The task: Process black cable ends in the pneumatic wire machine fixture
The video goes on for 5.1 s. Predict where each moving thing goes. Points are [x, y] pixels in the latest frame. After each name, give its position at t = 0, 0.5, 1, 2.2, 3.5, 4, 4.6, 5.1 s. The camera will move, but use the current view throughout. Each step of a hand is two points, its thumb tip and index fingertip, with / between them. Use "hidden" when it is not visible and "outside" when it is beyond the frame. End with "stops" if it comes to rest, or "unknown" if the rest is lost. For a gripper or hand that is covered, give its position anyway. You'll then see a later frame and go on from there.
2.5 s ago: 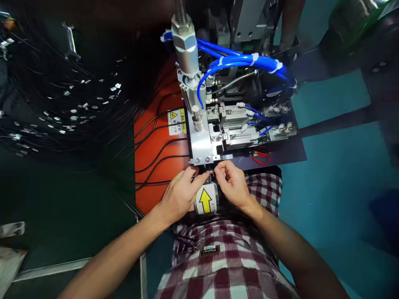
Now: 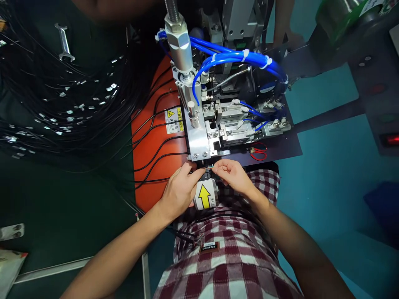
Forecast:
black cable: [155, 180] [155, 180] [155, 181] [155, 183] [160, 157] stops
black cable: hidden hidden hidden hidden [180, 243] [199, 207] [199, 200] [197, 202]
left hand: [198, 176]/[206, 171] [198, 176]/[207, 170] [197, 175]/[206, 171] [197, 176]/[208, 168] [167, 239]/[175, 240] [191, 214]/[200, 204] [211, 197]/[213, 194] [209, 191]/[207, 193]
right hand: [212, 168]/[215, 172] [212, 164]/[213, 168] [211, 163]/[213, 168] [212, 163]/[212, 171] [244, 187]/[241, 190] [220, 209]/[218, 197] [223, 191]/[221, 187] [213, 193]/[213, 197]

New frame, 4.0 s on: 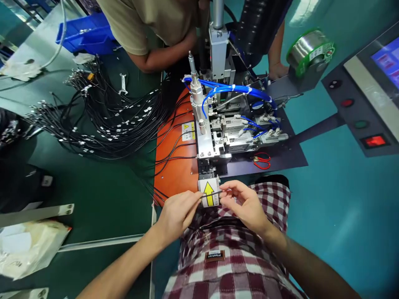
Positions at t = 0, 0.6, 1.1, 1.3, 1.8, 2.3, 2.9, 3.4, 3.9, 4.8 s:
left hand: [196, 203]/[204, 196] [213, 189]/[216, 188] [212, 182]/[211, 186] [205, 178]/[205, 184] [208, 179]/[207, 184] [205, 180]/[206, 184] [205, 181]/[206, 184] [206, 180]/[205, 184] [204, 178]/[204, 183] [208, 182]/[206, 185]
right hand: [220, 197]/[219, 188] [224, 186]/[222, 183] [216, 187]/[216, 190] [218, 185]/[216, 182] [213, 186]/[213, 181] [208, 185]/[209, 186] [207, 183]/[208, 188] [210, 188]/[206, 182] [211, 190]/[205, 184] [208, 190]/[210, 194]

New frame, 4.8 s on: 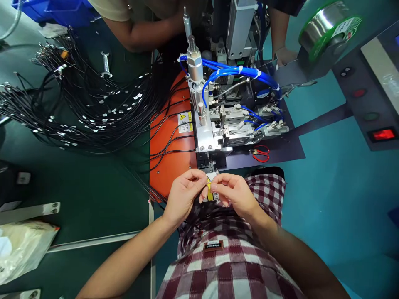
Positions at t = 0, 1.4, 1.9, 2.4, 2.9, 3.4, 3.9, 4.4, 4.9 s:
black cable: [199, 192] [197, 180] [197, 181] [198, 183] [199, 184] stops
right hand: [209, 186]/[212, 190] [209, 174]/[212, 177] [212, 175]/[213, 175] [210, 176]/[212, 180] [209, 178]/[211, 181] [209, 177]/[213, 182] [209, 179]/[211, 180] [211, 178]/[213, 184] [214, 182]/[214, 187]

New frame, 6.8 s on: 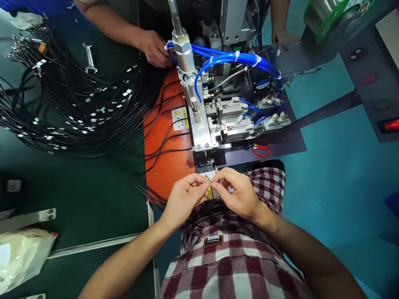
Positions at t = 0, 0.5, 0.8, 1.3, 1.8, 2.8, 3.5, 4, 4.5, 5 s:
black cable: [198, 189] [198, 188] [198, 188] [199, 188] [198, 172] [162, 187] stops
left hand: [210, 182]/[207, 187] [211, 181]/[208, 187] [212, 181]/[207, 188] [210, 185]/[214, 185] [207, 171]/[211, 168] [201, 169]/[208, 161] stops
right hand: [214, 183]/[214, 186] [214, 180]/[214, 183] [212, 182]/[211, 184] [214, 177]/[219, 185] [216, 163]/[218, 168] [216, 158]/[217, 163] [216, 158]/[217, 163] [215, 158]/[217, 164] [216, 158]/[216, 161] [217, 158]/[217, 161]

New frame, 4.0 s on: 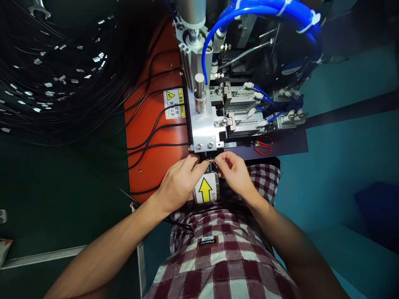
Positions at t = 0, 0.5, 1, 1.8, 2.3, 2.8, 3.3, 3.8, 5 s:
black cable: [150, 191] [147, 191] [147, 192] [149, 194] [146, 195] [147, 194] [147, 193] [147, 194] [145, 183]
left hand: [200, 170]/[208, 162] [201, 169]/[208, 162] [198, 171]/[208, 162] [195, 173]/[207, 161] [195, 173]/[207, 161] [195, 173]/[207, 162] [193, 175]/[203, 161] [199, 174]/[206, 162] [178, 185]/[182, 164]

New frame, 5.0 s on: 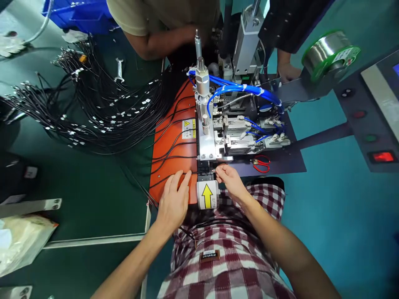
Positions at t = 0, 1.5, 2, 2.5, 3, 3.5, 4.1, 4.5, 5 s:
black cable: [165, 179] [175, 159] stops
black cable: hidden [194, 202] [199, 195] [200, 196] [200, 192] stops
left hand: [186, 189]/[190, 172] [182, 208]/[189, 201] [217, 192]/[220, 189] [216, 194]/[218, 195] [217, 189]/[213, 191] [215, 188]/[211, 190] [214, 188]/[210, 190] [211, 183]/[209, 188] [212, 185]/[210, 187]
right hand: [216, 166]/[217, 173] [219, 197]/[219, 194] [225, 190]/[224, 186] [221, 186]/[222, 189] [224, 182]/[223, 184] [221, 195]/[215, 188] [216, 185]/[217, 188] [211, 189]/[212, 195] [210, 189]/[211, 192]

